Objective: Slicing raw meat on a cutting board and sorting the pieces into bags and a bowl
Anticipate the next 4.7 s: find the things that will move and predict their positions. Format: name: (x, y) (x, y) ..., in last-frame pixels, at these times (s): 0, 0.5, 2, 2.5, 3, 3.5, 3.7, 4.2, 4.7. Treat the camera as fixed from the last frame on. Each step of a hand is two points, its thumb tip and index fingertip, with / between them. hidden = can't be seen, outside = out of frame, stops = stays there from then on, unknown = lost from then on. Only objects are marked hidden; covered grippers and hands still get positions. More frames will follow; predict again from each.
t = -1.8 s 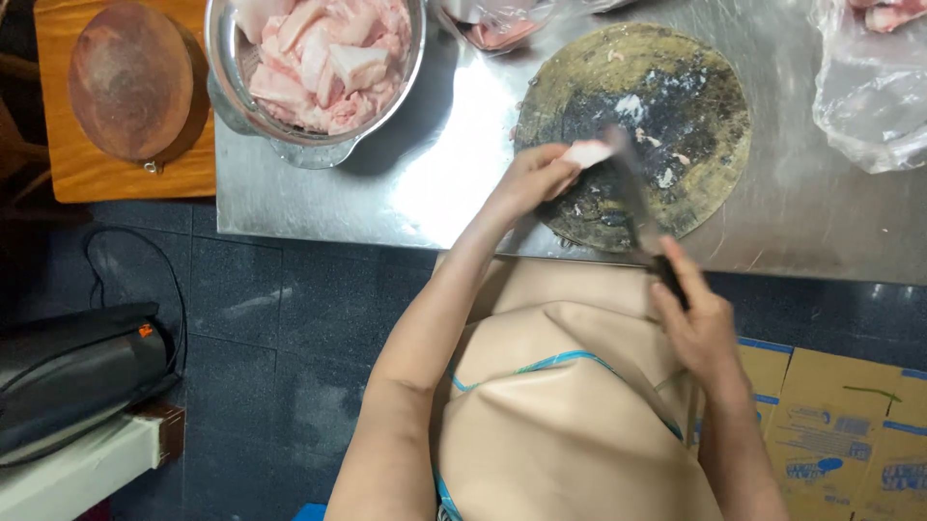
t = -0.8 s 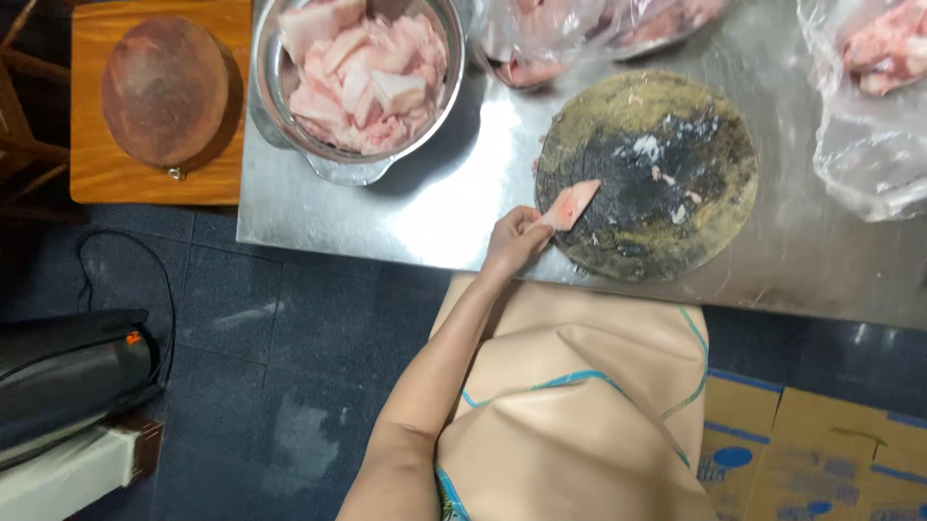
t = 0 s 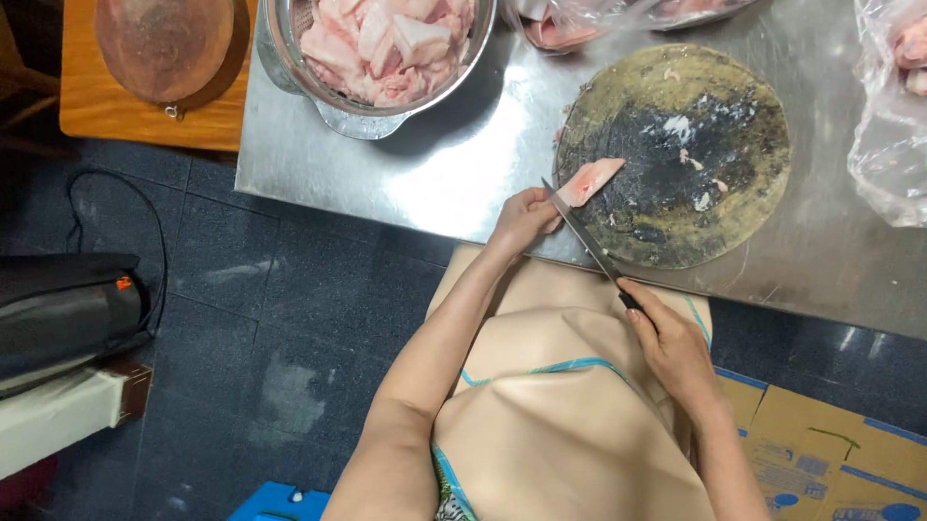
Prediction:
black-handled kitchen knife: (589, 245) (589, 240) (591, 227) (588, 220) (589, 209) (610, 210) (605, 217) (687, 202) (696, 210)
pink piece of pork fat: (587, 182) (584, 180) (582, 184) (585, 184) (582, 181) (597, 174) (699, 149) stops
left hand: (561, 209)/(558, 202) (560, 208)/(560, 202) (555, 219)/(559, 223) (555, 218)/(552, 224) (560, 224)/(561, 231) (578, 243)/(579, 240) (555, 224)/(553, 213) (634, 153)/(630, 150) (599, 154)/(593, 151)
right hand: (634, 310)/(622, 281) (627, 298)/(619, 272) (631, 283)/(621, 251) (627, 273)/(618, 242) (629, 265)/(621, 232) (641, 260)/(630, 228) (646, 254)/(631, 230) (701, 246)/(687, 226) (703, 265)/(694, 243)

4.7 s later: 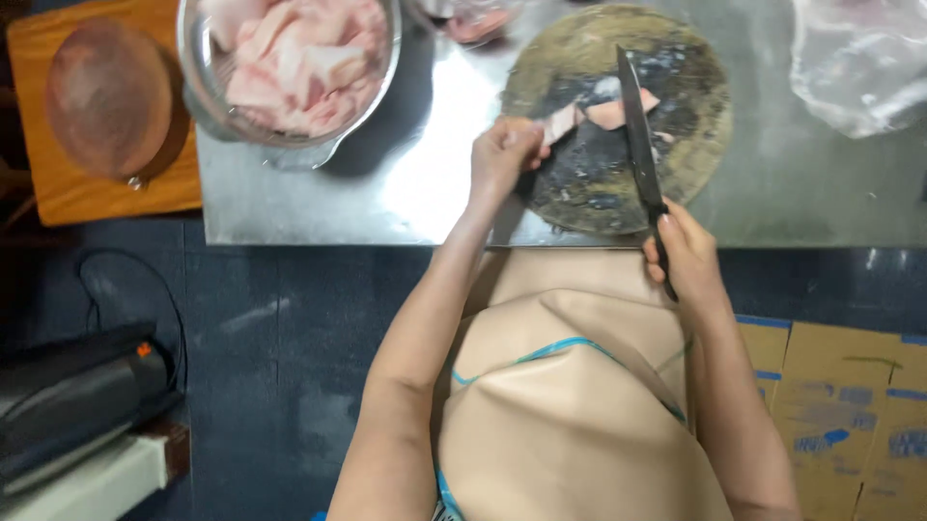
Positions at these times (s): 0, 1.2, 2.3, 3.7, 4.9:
black-handled kitchen knife: (643, 166) (530, 201) (548, 188) (601, 191) (713, 187)
pale piece of pork fat: (559, 123) (529, 158) (537, 161) (548, 155) (601, 106)
thin strip of pork skin: hidden hidden (520, 204) (527, 190) (570, 61)
left hand: (538, 133)/(533, 131) (510, 210)/(510, 216) (514, 221)/(508, 217) (516, 221)/(508, 217) (554, 99)/(550, 102)
right hand: (662, 219)/(650, 199) (578, 251)/(572, 222) (598, 228)/(588, 201) (641, 228)/(628, 205) (724, 238)/(708, 220)

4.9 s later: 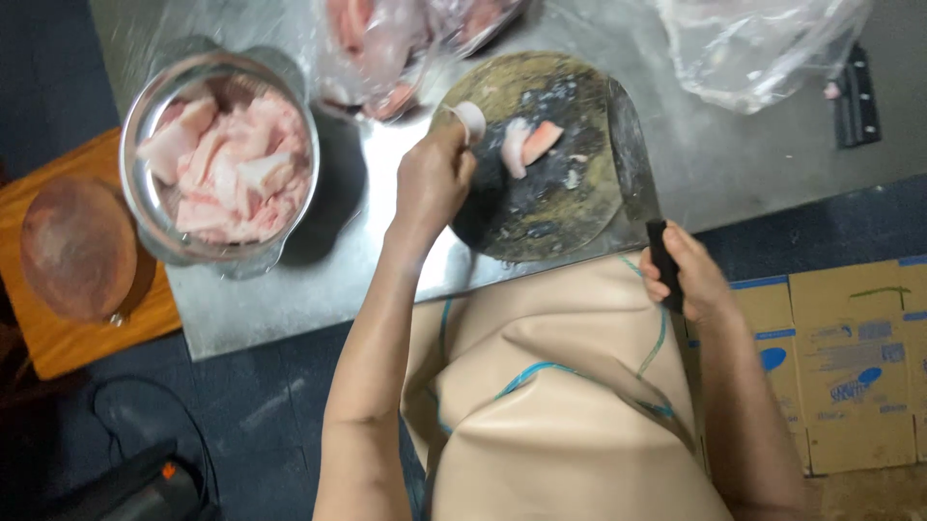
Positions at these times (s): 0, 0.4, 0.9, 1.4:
black-handled kitchen knife: (642, 188) (715, 206) (699, 207) (659, 199)
thin strip of pork skin: (469, 122) (424, 130) (394, 64) hidden
left hand: (465, 157)/(463, 159) (410, 142)/(414, 156) (373, 68)/(383, 58) (542, 141)/(512, 110)
right hand: (665, 232)/(648, 218) (726, 249)/(696, 291) (710, 251)/(686, 291) (673, 245)/(659, 245)

